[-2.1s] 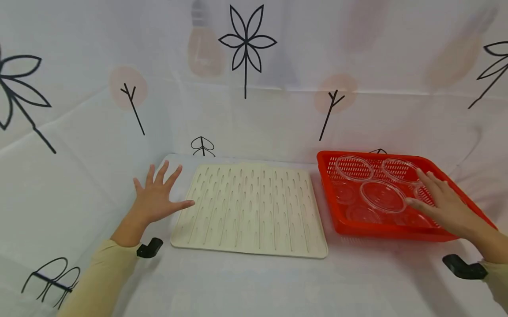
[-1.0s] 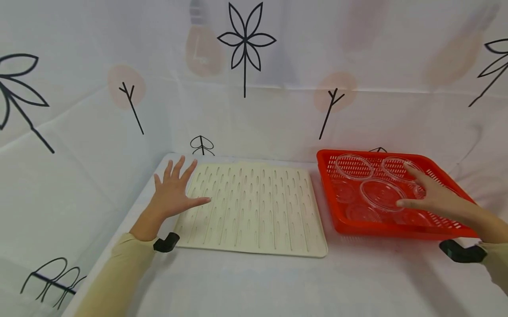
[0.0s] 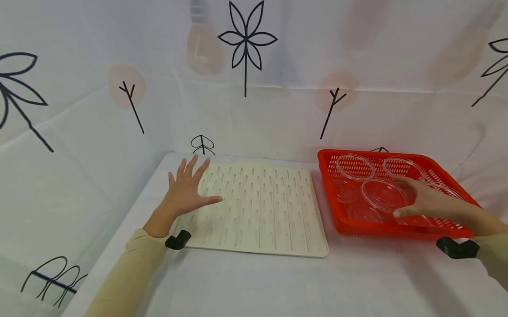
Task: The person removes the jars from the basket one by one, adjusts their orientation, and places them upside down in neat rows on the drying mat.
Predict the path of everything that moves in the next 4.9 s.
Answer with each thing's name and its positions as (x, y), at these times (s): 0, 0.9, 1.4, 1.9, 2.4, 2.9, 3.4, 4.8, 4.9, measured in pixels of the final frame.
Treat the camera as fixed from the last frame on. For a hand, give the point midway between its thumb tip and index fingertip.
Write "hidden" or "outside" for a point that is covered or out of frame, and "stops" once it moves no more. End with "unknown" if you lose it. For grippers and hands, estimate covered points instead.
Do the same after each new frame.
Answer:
clear plastic jar: (375, 203) (375, 201) (372, 194) (370, 187) (361, 177) (348, 169) (334, 163) (305, 161) (303, 161)
right hand: (401, 196) (395, 196) (396, 185) (389, 175) (375, 165) (359, 155) (344, 150) (309, 156) (307, 156)

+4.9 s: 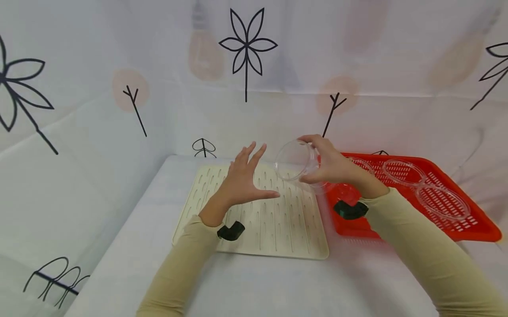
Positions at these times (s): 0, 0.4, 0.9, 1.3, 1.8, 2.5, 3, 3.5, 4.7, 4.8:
clear plastic jar: (302, 165) (293, 166) (286, 168) (283, 169) (281, 170) (283, 168) (279, 167) (280, 164) (285, 159) (285, 159)
left hand: (279, 170) (284, 168) (286, 168) (287, 171) (282, 172) (273, 170) stops
right hand: (307, 160) (298, 164) (291, 169) (289, 171) (288, 169) (302, 158) (309, 165) (306, 175) stops

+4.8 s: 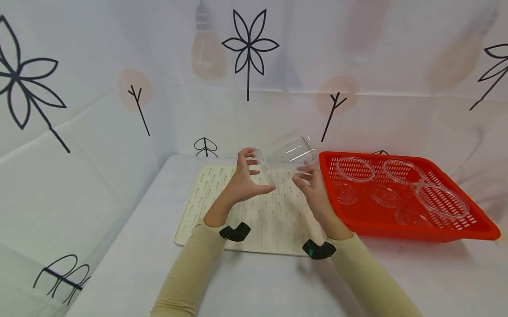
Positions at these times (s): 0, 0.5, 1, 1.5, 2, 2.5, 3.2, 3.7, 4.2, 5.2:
clear plastic jar: (286, 158) (285, 157) (283, 159) (283, 159) (282, 159) (281, 160) (270, 161) (265, 163) (251, 164) (227, 164)
left hand: (272, 168) (273, 171) (274, 175) (271, 176) (255, 180) (237, 193) (210, 215) (200, 226) (197, 228) (193, 229)
right hand: (306, 170) (308, 162) (305, 161) (303, 160) (302, 160) (300, 160) (291, 163) (282, 165) (269, 163) (242, 161)

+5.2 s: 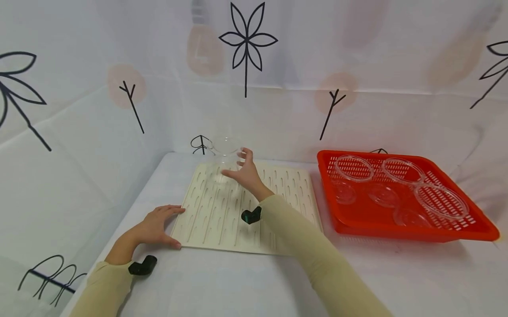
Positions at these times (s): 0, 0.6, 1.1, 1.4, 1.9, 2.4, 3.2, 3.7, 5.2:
clear plastic jar: (224, 162) (215, 166) stops
right hand: (239, 159) (229, 163) (229, 163) (232, 163) (239, 166) (244, 172) (256, 173) (278, 162) (356, 145)

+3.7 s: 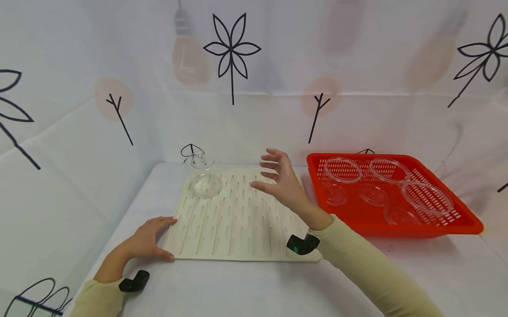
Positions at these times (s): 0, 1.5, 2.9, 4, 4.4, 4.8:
clear plastic jar: (339, 181) (339, 181) (339, 181) (338, 174) stops
right hand: (266, 167) (342, 147) (358, 175) (352, 165) (354, 161) (350, 161)

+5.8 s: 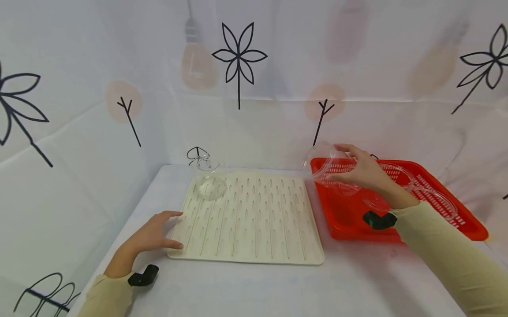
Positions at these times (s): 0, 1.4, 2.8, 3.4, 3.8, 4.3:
clear plastic jar: (332, 170) (311, 171) (284, 179) (279, 182) stops
left hand: (189, 231) (239, 200) (272, 183) (276, 181) (276, 184) (271, 186)
right hand: (339, 160) (316, 165) (291, 178) (285, 183) (286, 185) (290, 178)

